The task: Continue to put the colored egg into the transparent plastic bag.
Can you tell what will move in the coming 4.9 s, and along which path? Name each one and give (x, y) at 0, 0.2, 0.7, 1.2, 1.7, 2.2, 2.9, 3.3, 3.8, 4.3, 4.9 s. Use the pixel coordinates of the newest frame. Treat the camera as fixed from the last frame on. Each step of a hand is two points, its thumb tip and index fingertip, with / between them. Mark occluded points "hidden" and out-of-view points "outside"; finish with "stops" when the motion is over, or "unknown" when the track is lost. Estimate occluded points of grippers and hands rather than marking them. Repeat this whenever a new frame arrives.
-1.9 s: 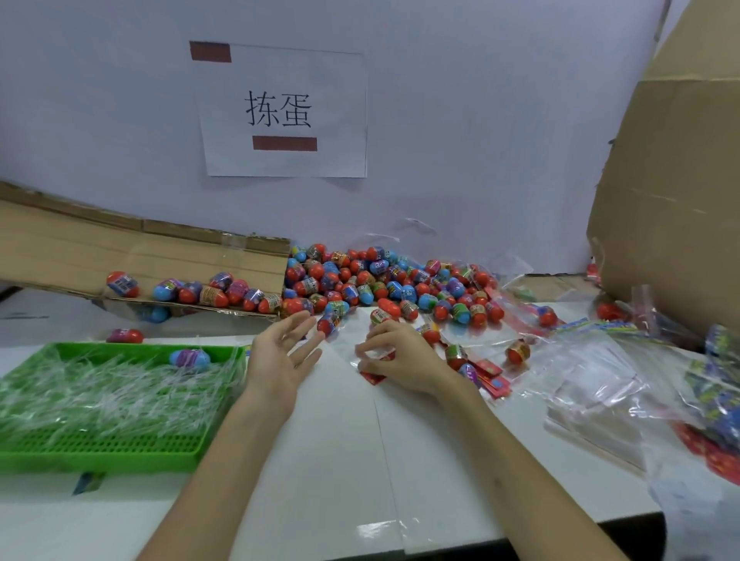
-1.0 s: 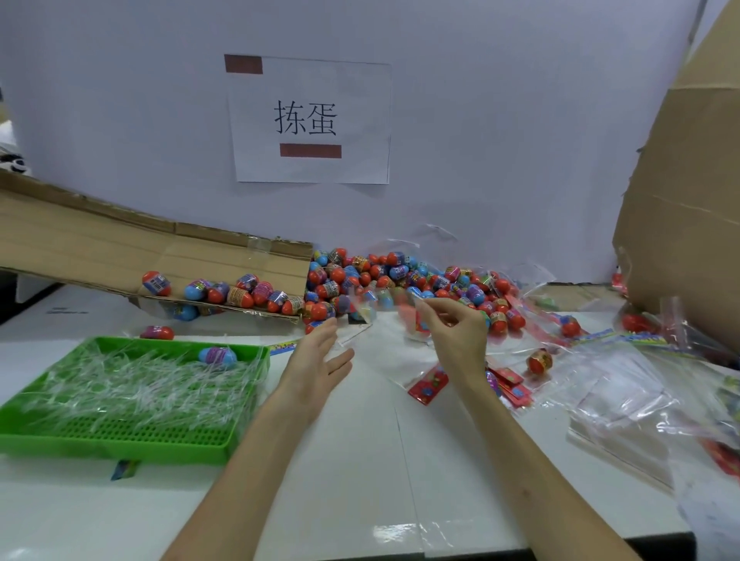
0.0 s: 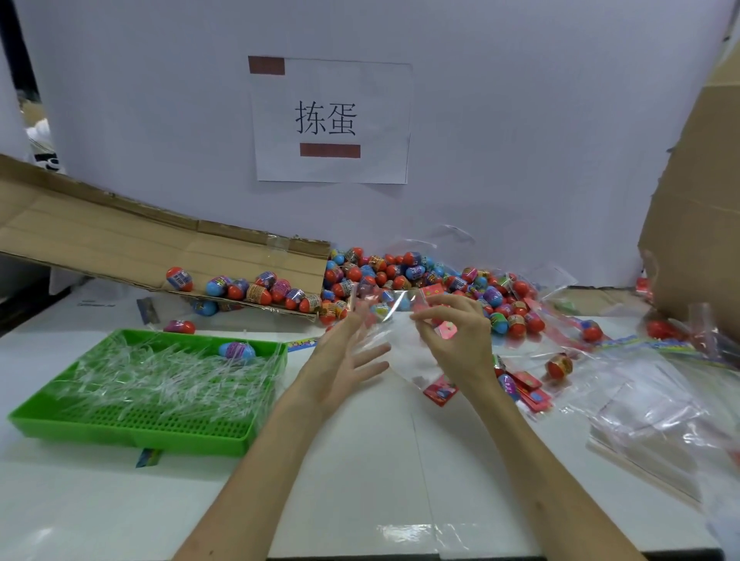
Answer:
clear plastic bag with red header: (395, 318) (387, 325) (366, 288) (349, 297) (369, 291) (389, 286) (347, 310) (329, 315) (322, 317) (328, 319) (322, 321)
red egg with green-gold wrapper: hidden hidden hidden hidden hidden hidden hidden (437, 337) (379, 330) (368, 331) (344, 326)
left hand: (371, 306)/(374, 307) (358, 326)/(365, 327) (336, 323)/(332, 318) (336, 325)/(336, 328) (406, 326)/(405, 329) (376, 302)/(385, 294) (362, 315)/(366, 296) (349, 309)/(351, 308) (337, 307)/(342, 308) (362, 325)/(362, 314) (339, 316)/(335, 308)
right hand: (419, 320)/(415, 314) (415, 324)/(413, 317) (432, 331)/(412, 325) (382, 343)/(393, 293) (390, 324)/(387, 318) (397, 325)/(385, 325) (382, 334)/(380, 335) (427, 336)/(424, 318) (385, 337)/(385, 322) (382, 337)/(367, 322) (410, 299)/(416, 286)

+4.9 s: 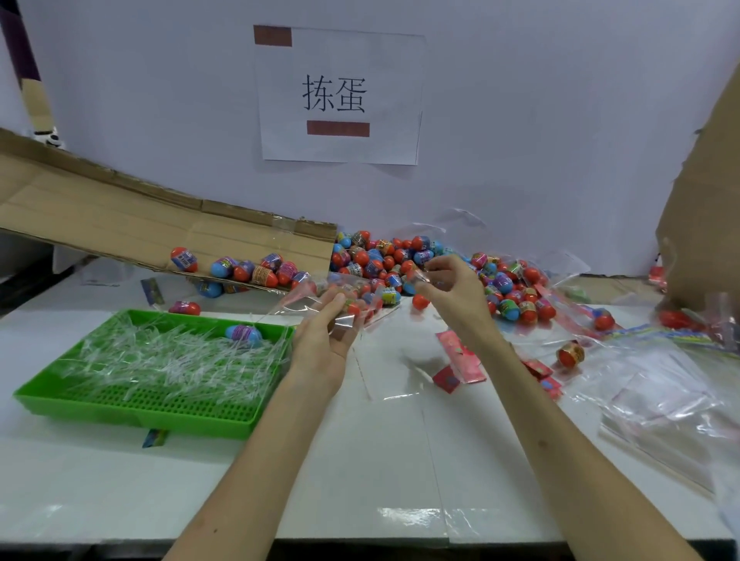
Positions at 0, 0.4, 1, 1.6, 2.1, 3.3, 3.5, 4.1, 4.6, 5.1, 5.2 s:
clear plastic bag with red header: (330, 304) (318, 297) (304, 296) (310, 297) (320, 294) (332, 290) (329, 290) (326, 297) (336, 284) (382, 283) (401, 288)
red egg with green-gold wrapper: (351, 310) (329, 305) (301, 308) (308, 308) (312, 302) (326, 304) (322, 304) (312, 310) (324, 300) (373, 293) (395, 302)
red egg with brown wrapper: (423, 279) (372, 304) (339, 297) (347, 307) (344, 299) (350, 298) (347, 293) (343, 290) (339, 287) (355, 306) (359, 310)
red egg with purple wrapper: hidden hidden (386, 289) (369, 297) (374, 294) (359, 323) (362, 320) (351, 325) (377, 316) (403, 308) (422, 306)
blue egg with green wrapper: hidden hidden hidden hidden hidden (382, 296) (376, 294) (345, 290) (363, 286) (410, 275) (416, 276)
empty clear bag with pink-red header: (445, 330) (456, 350) (456, 350) (456, 350) (456, 350) (456, 350) (456, 350) (456, 350) hidden hidden hidden
left hand: (347, 299)/(343, 292) (357, 299)/(366, 292) (337, 296)/(340, 291) (343, 299)/(356, 293) (344, 292)/(361, 291) (372, 305)/(385, 301) (370, 306)/(380, 298) (362, 306)/(369, 297) (377, 309)/(387, 300) (389, 312)/(367, 301) (369, 300)/(331, 284)
right hand: (419, 283)/(425, 271) (361, 306)/(363, 295) (383, 295)/(376, 281) (361, 308)/(347, 292) (380, 296)/(379, 289) (387, 293)/(394, 286) (388, 297)/(388, 288) (391, 317)/(363, 290) (385, 291)/(381, 290) (406, 284)/(419, 283) (413, 285)/(426, 278)

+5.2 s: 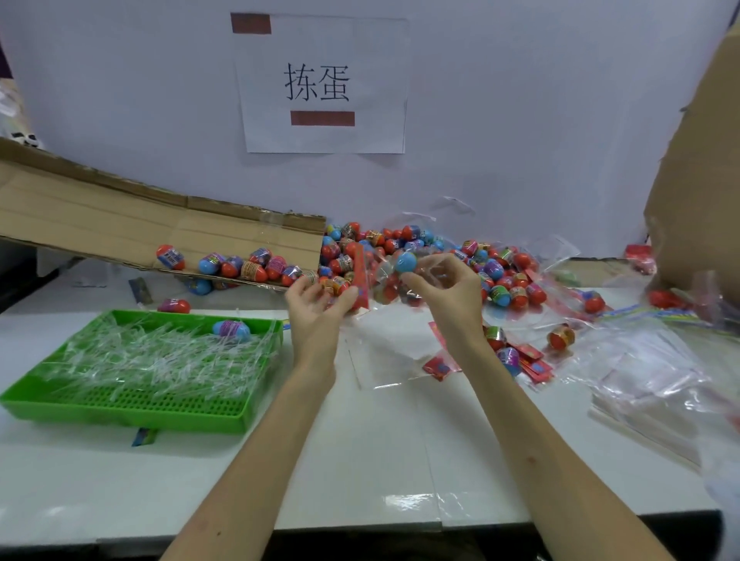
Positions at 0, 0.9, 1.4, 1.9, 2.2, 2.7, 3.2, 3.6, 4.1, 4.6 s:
clear plastic bag with red header: (391, 278) (383, 320) (382, 303) (385, 311) (378, 307) (372, 311) (370, 308) (373, 314) (378, 337) (383, 348)
red egg with green-gold wrapper: (385, 291) (403, 333) (397, 311) (401, 319) (393, 315) (390, 325) (385, 321) (393, 322) (392, 347) (398, 353)
red egg with brown wrapper: (348, 301) (378, 335) (370, 314) (372, 323) (365, 321) (361, 327) (356, 323) (365, 329) (367, 346) (375, 356)
red egg with purple wrapper: (412, 295) (397, 306) (395, 281) (391, 290) (387, 287) (384, 299) (379, 294) (382, 297) hidden hidden
blue egg with green wrapper: (405, 265) (368, 316) (364, 282) (362, 295) (356, 293) (356, 305) (348, 302) (353, 307) (365, 322) (371, 333)
left hand: (359, 291)/(320, 277) (375, 305)/(373, 304) (385, 307)/(373, 296) (384, 313)/(383, 295) (377, 314)/(376, 286) (354, 288)/(366, 281) (349, 282)/(356, 273) (346, 281)/(353, 281) (362, 289)/(365, 276) (368, 306)/(371, 289)
right hand: (403, 274)/(415, 266) (386, 285)/(389, 296) (399, 272)/(384, 269) (389, 282)/(385, 279) (384, 281)/(380, 280) (383, 282)/(381, 285) (387, 272)/(382, 276) (393, 279)/(388, 282) (378, 281)/(379, 267) (368, 290)/(370, 276)

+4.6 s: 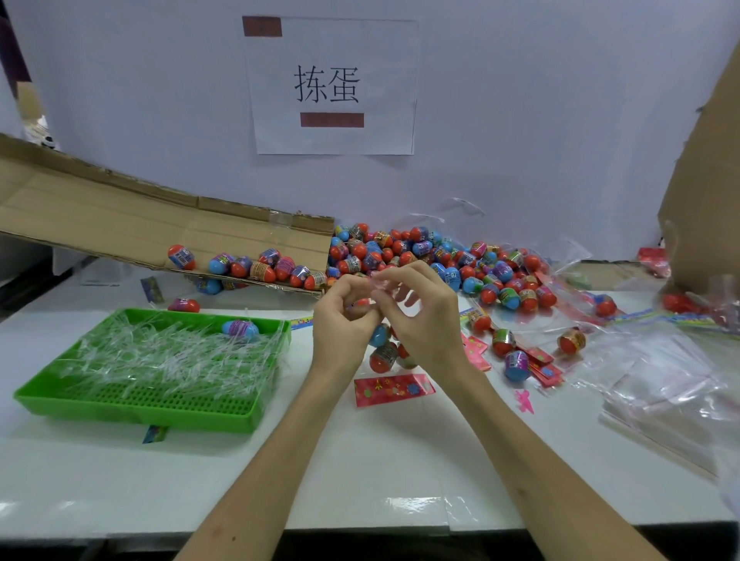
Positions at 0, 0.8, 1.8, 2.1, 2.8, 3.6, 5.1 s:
clear plastic bag with red header: (391, 349) (387, 351) (381, 357) (393, 356) (392, 355) (392, 330) (404, 323)
red egg with green-gold wrapper: (406, 355) (400, 356) (405, 357) (407, 357) (407, 357) (409, 332) (423, 324)
red egg with brown wrapper: (383, 357) (377, 360) (377, 361) (383, 365) (383, 365) (382, 338) (396, 331)
red egg with purple wrapper: hidden (397, 331) (395, 333) (394, 333) (395, 333) (400, 306) (415, 300)
blue egg with green wrapper: (379, 334) hidden (366, 341) (371, 345) (371, 344) (373, 316) (389, 310)
left hand: (376, 307)/(379, 290) (373, 312)/(393, 298) (351, 318)/(357, 309) (365, 318)/(361, 310) (368, 316)/(366, 299) (362, 287)/(358, 273) (386, 297)/(382, 291)
right hand: (377, 292)/(378, 277) (390, 296)/(389, 291) (319, 231)/(306, 212) (300, 263)/(274, 270) (528, 80)/(487, 76) (412, 298)/(407, 297) (428, 289)/(419, 284)

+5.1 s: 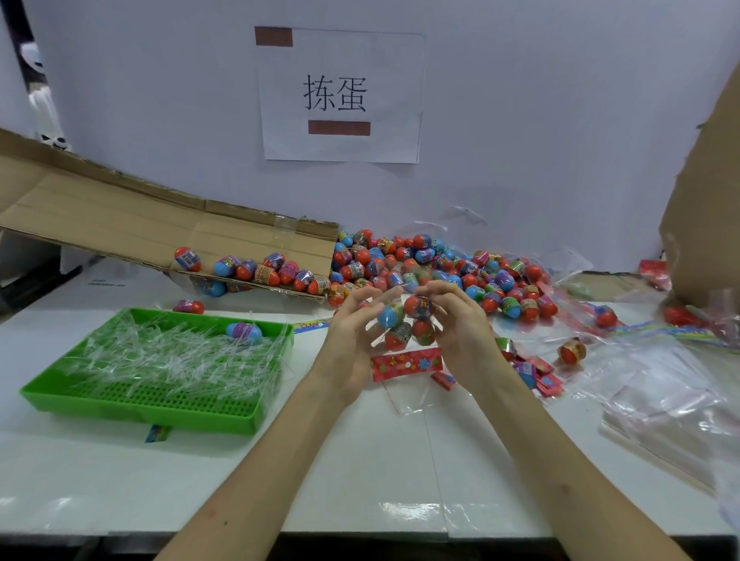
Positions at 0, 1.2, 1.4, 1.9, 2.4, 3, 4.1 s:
clear plastic bag with red header: (406, 330) (409, 331) (408, 333) (411, 333) (417, 331) (401, 317) (397, 315)
red egg with green-gold wrapper: (424, 331) (428, 330) (426, 329) (431, 334) (438, 330) (420, 316) (412, 314)
red egg with brown wrapper: (398, 337) (402, 338) (401, 337) (402, 338) (410, 332) (399, 318) (394, 316)
red egg with purple wrapper: (417, 307) (421, 307) (419, 309) (421, 309) (429, 307) (406, 294) (400, 293)
blue egg with green wrapper: (391, 316) (394, 315) (393, 315) (390, 315) (398, 310) (380, 301) (374, 303)
left hand: (388, 303)/(385, 297) (391, 297)/(394, 296) (387, 298)/(387, 305) (378, 303)/(381, 315) (406, 326)/(381, 314) (393, 321)/(373, 301) (386, 320)/(380, 283)
right hand: (430, 296)/(421, 291) (430, 295)/(436, 302) (430, 299)/(439, 303) (430, 306)/(445, 313) (437, 307)/(453, 312) (415, 291)/(414, 291) (416, 283)/(411, 289)

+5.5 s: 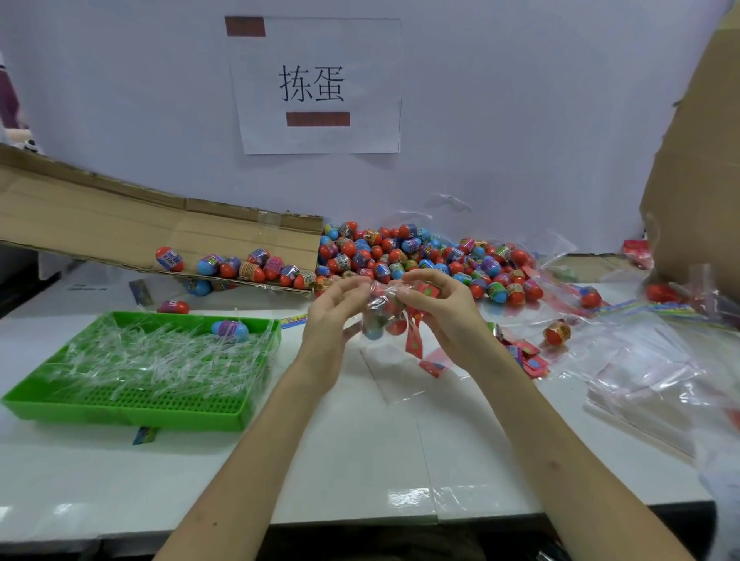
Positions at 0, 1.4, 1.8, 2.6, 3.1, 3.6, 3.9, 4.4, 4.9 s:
clear plastic bag with red header: (393, 315) (369, 278) (384, 292) (392, 324) (389, 329) (384, 327) (388, 330) stops
red egg with green-gold wrapper: hidden (353, 280) (374, 311) (395, 341) (391, 345) (379, 348) stops
red egg with brown wrapper: (397, 323) (373, 277) (396, 316) (418, 334) (413, 339) (403, 342) (408, 345) (404, 349) (403, 349)
red egg with purple wrapper: hidden (356, 298) (385, 291) (393, 315) (386, 321) (378, 319) (381, 320) (379, 326) (381, 330)
blue egg with green wrapper: (372, 325) (379, 299) (406, 294) (413, 311) hidden hidden hidden hidden (400, 326)
left hand: (373, 293)/(373, 282) (344, 286)/(361, 282) (366, 302)/(342, 266) (370, 296)/(375, 300) (369, 301)/(379, 310) (360, 287)/(371, 296) (361, 287)/(377, 295) (379, 301)/(379, 306) (383, 305)/(385, 304)
right hand: (397, 291)/(399, 279) (417, 263)/(401, 274) (404, 280)/(401, 280) (401, 288)/(400, 290) (392, 294)/(392, 297) (386, 295)/(379, 296) (389, 294)/(386, 298) (386, 302)/(385, 304) (387, 295)/(393, 288)

